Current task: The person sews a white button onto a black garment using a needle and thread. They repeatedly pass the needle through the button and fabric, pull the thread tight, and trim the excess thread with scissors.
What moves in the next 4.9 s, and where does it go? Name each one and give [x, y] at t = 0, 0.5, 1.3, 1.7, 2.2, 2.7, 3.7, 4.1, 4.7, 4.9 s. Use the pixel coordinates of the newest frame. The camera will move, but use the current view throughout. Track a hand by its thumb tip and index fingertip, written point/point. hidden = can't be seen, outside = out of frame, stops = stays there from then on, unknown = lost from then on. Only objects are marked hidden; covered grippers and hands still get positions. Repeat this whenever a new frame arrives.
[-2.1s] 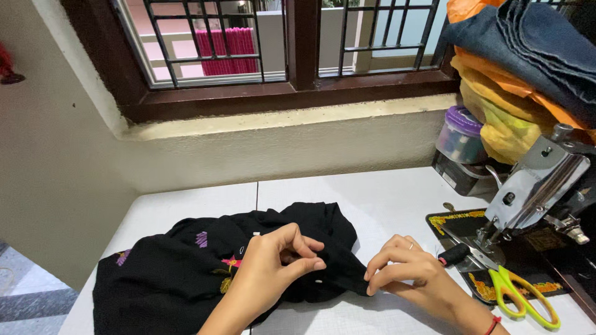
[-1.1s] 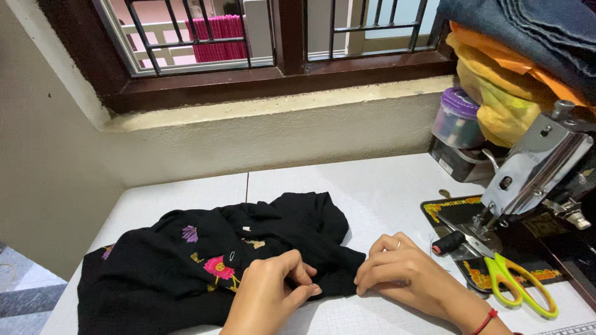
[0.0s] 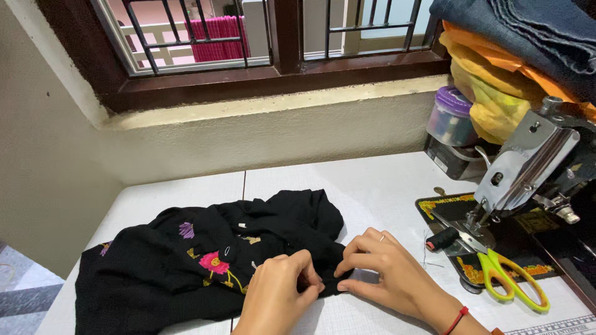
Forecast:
yellow-green handled scissors: [485, 255] [485, 255] [485, 255] [485, 255] [485, 255] [486, 253] [487, 249] [489, 245] [494, 247] [496, 245]
left hand: [317, 289]/[309, 281] [315, 278]/[305, 275] [314, 269]/[303, 270] [309, 273]/[303, 272] [320, 271]/[305, 274] [318, 272]/[303, 276] [321, 275]/[306, 278] stops
right hand: [343, 292]/[346, 278] [344, 294]/[340, 278] [345, 295]/[339, 278] [341, 297]/[339, 279] [362, 280]/[354, 258] [437, 267]/[437, 250] [488, 275]/[496, 254] [502, 279]/[514, 263] [503, 274]/[521, 263] [501, 271]/[519, 265]

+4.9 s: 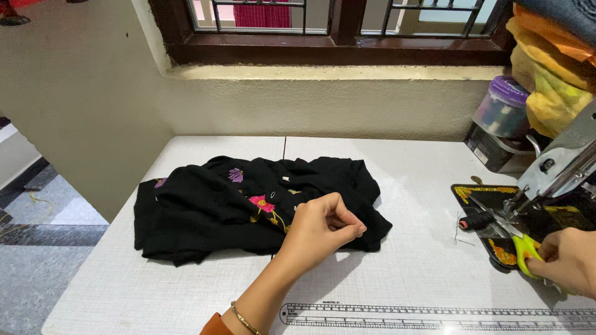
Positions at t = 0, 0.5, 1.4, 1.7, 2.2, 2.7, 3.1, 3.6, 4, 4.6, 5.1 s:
yellow-green handled scissors: [523, 241] [529, 232] [471, 209] [455, 212] [445, 226] [465, 245] [463, 249] [456, 253] [451, 252] [441, 251] [443, 252]
left hand: [362, 227]/[349, 226] [361, 227]/[349, 227] [358, 223]/[346, 226] [358, 220]/[345, 224] [348, 212]/[339, 216] stops
right hand: [525, 265]/[545, 263] [527, 259]/[547, 254] [486, 234]/[490, 232] [475, 241]/[477, 236] [468, 257]/[467, 248] [488, 274]/[484, 262] [484, 288]/[489, 272] [478, 286]/[479, 271] [475, 286]/[472, 269] [472, 287]/[474, 270] [471, 286]/[475, 265]

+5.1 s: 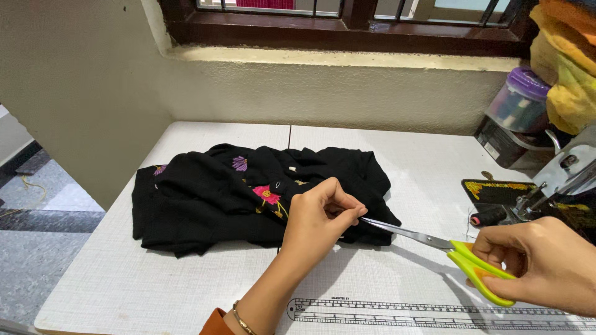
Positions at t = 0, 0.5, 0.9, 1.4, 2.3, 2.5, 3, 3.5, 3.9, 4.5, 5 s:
yellow-green handled scissors: [456, 248] [459, 247] [460, 247] [466, 244] [501, 221] [506, 215] [517, 217] [518, 224] [522, 233] [510, 243] [507, 245]
needle with black thread: hidden hidden hidden hidden [412, 158] [429, 148] [425, 178] [460, 205] [452, 223] [441, 223] [424, 215]
left hand: [362, 206]/[347, 211] [361, 205]/[347, 212] [361, 206]/[347, 212] [362, 202]/[349, 208] [418, 147]/[394, 152] [443, 139]/[416, 143] [479, 151]/[457, 152] [476, 193]/[461, 191] [460, 219]/[453, 214] [457, 236]/[454, 223] [453, 240]/[458, 217]
right hand: [483, 284]/[487, 263] [488, 283]/[490, 262] [485, 282]/[489, 261] [497, 281]/[501, 264] [505, 252]/[518, 249] [510, 247]/[520, 238] [520, 246]/[535, 235] [516, 254]/[537, 247] [521, 265]/[540, 257] [508, 275]/[531, 269] [507, 276]/[531, 270]

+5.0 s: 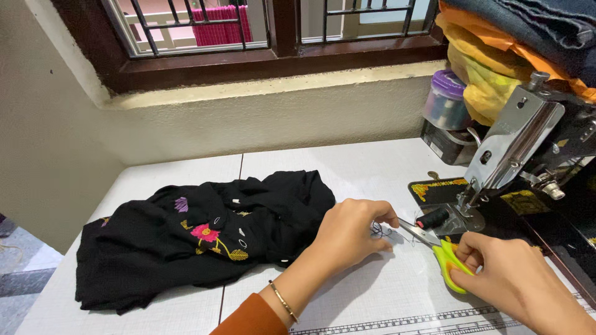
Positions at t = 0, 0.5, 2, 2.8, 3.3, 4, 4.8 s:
yellow-green handled scissors: [442, 247] [440, 246] [424, 253] stops
left hand: [390, 250]/[392, 226] [350, 225]/[354, 209] [287, 259]/[287, 255] [286, 257]/[284, 253] [286, 258]/[285, 254] [294, 258]/[291, 247] [305, 250]/[308, 243]
right hand: [452, 275]/[474, 266] [454, 272]/[469, 261] [378, 242]/[386, 232] [307, 267]/[313, 250] [307, 264]/[313, 256] [321, 253]/[321, 253] [323, 253]/[323, 256]

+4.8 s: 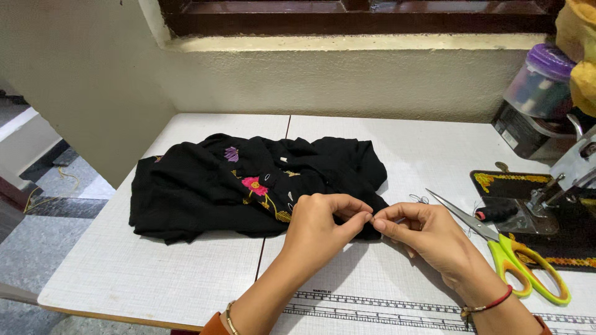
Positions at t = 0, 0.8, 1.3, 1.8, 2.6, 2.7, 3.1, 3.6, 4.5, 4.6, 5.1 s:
left hand: [365, 215]/[367, 210] [364, 216]/[364, 214] [357, 222]/[358, 219] [353, 218]/[352, 216] [357, 214]/[356, 213] [359, 213]/[358, 212] [373, 215]/[369, 215] [389, 226]/[381, 228] [389, 259]/[388, 234] [396, 258]/[387, 236] [396, 258]/[386, 234]
right hand: [378, 223]/[375, 227] [382, 221]/[377, 220] [381, 215]/[380, 221] [387, 218]/[384, 217] [395, 220]/[387, 226] [398, 220]/[391, 227] [397, 221]/[389, 225] [395, 223]/[389, 230] [395, 220]/[389, 228] [394, 220]/[389, 228] [392, 225]/[391, 223]

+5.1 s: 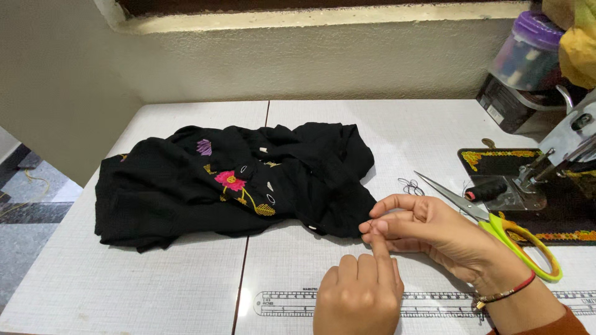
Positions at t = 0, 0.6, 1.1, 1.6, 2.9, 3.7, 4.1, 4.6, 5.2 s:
left hand: [385, 255]/[374, 230] [385, 258]/[374, 233] [389, 266]/[381, 241] [364, 238]/[363, 228] [374, 217]/[375, 210] [370, 219]/[372, 214] [370, 224]/[375, 216] [370, 225]/[367, 219] [366, 233]/[362, 225]
right hand: [380, 219]/[379, 216] [379, 217]/[388, 210] [382, 219]/[391, 210] [385, 223]/[394, 210] [382, 224]/[398, 216] [386, 221]/[404, 214] stops

